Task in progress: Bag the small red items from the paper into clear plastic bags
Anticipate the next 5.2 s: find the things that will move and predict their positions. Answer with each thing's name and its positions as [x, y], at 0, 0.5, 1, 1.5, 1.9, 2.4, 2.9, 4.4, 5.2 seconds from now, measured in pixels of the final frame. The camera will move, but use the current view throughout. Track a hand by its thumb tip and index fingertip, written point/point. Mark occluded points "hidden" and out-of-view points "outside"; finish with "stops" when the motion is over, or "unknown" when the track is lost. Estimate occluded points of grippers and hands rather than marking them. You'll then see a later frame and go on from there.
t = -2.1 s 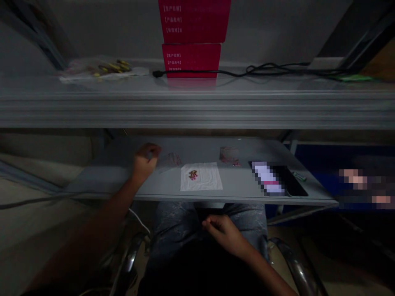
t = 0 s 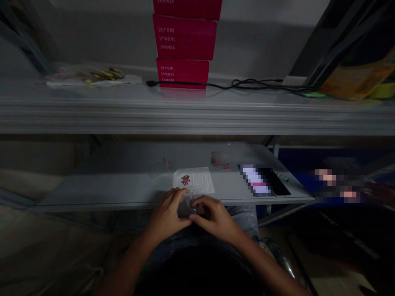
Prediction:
small clear plastic zip bag: [186, 206] [191, 208] [188, 216] [186, 212] [187, 214] [184, 208] [173, 180] [177, 181] [170, 182]
left hand: [188, 214]/[191, 194] [198, 222]/[195, 195] [193, 222]/[198, 203] [191, 218]/[195, 196] [197, 222]/[204, 208] [191, 215]/[196, 202] [181, 180]/[179, 169] [185, 181]/[181, 173] [169, 172]/[178, 172]
right hand: [192, 216]/[192, 210] [195, 207]/[198, 216] [198, 229]/[189, 213] [196, 247]/[189, 205] [191, 244]/[182, 220] [188, 242]/[178, 216] [196, 177]/[193, 177] [191, 177]/[191, 178] [194, 180]/[195, 180]

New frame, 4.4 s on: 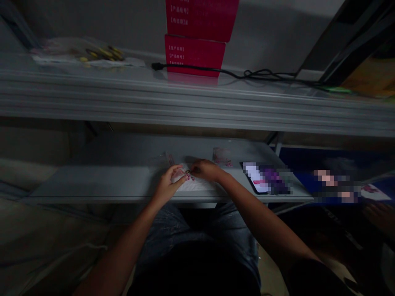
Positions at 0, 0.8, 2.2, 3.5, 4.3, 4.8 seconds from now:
left hand: [186, 177]/[182, 168] [170, 167]/[178, 167] [166, 165]/[178, 168] [167, 167]/[177, 167] [166, 163]/[178, 167] [170, 169]/[182, 170]
right hand: [192, 173]/[191, 174] [195, 176]/[196, 176] [193, 177]/[190, 176] [188, 177]/[189, 179] [191, 176]/[190, 177] [187, 165]/[184, 165]

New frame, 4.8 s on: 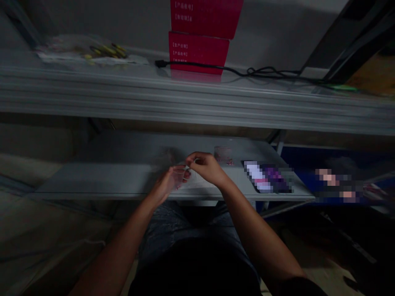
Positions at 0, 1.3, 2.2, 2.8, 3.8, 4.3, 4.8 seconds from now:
small clear plastic zip bag: [178, 177] [201, 195] [201, 192] [202, 198] [202, 197] [198, 192] [225, 151]
left hand: [172, 167]/[184, 168] [200, 194]/[200, 189] [195, 188]/[192, 185] [199, 195]/[200, 193] [197, 191]/[198, 192] [186, 182]/[186, 185] [173, 165]/[171, 179]
right hand: [189, 163]/[186, 163] [207, 193]/[206, 197] [210, 190]/[209, 192] [206, 195]/[206, 197] [207, 195]/[207, 196] [210, 189]/[209, 190] [226, 140]/[226, 139]

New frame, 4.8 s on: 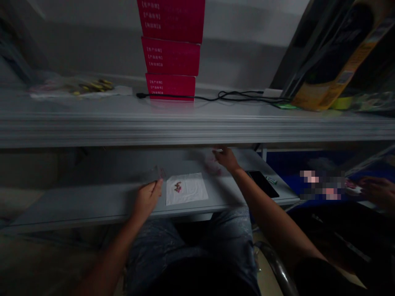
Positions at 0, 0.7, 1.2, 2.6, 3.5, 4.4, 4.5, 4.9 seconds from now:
small clear plastic zip bag: [152, 174] [158, 169] [180, 198] [185, 238] [175, 228] [165, 189] stops
left hand: [161, 181]/[160, 196] [166, 174]/[162, 166] [184, 206]/[185, 187] [190, 259]/[200, 228] [180, 240]/[187, 218] [165, 185]/[170, 184] stops
right hand: [213, 152]/[213, 151] [203, 172]/[202, 175] [183, 205]/[182, 209] [194, 266]/[185, 266] [190, 249]/[172, 244] [182, 184]/[179, 185] [182, 184]/[180, 185] [173, 177]/[170, 176]

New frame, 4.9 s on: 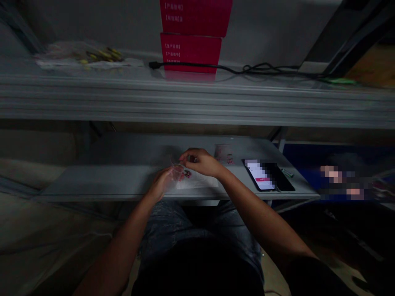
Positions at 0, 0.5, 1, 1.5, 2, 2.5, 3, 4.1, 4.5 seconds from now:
left hand: [173, 169]/[180, 170] [169, 166]/[178, 167] [168, 166]/[178, 168] [170, 168]/[179, 169] [167, 166]/[177, 167] [170, 167]/[180, 168] [167, 166]/[178, 167] stops
right hand: [184, 161]/[181, 161] [193, 175]/[190, 174] [192, 174]/[191, 174] [181, 162]/[178, 162] [193, 176]/[190, 176] [194, 164]/[192, 164] [190, 164]/[189, 167] [195, 177]/[196, 177] [198, 176]/[197, 178]

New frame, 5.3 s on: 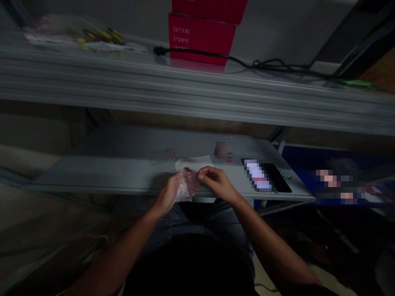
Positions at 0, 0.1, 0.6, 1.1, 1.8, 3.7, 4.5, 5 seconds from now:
small clear plastic zip bag: [185, 185] [192, 191] [197, 195] [200, 192] [198, 195] [225, 150] [228, 151] [228, 151]
small clear plastic zip bag: hidden hidden hidden hidden [165, 156] [166, 154] [187, 175] [187, 190]
left hand: [181, 172]/[193, 176] [187, 176]/[198, 179] [197, 187]/[197, 187] [196, 188]/[195, 182] [194, 190]/[194, 185] [166, 149]/[159, 155] [189, 183]/[192, 166] [192, 197]/[199, 183]
right hand: [200, 176]/[199, 177] [200, 183]/[200, 184] [202, 185]/[201, 188] [204, 186]/[204, 187] [199, 192]/[199, 193] [236, 144]/[232, 145] [195, 185]/[194, 182] [196, 202]/[189, 198]

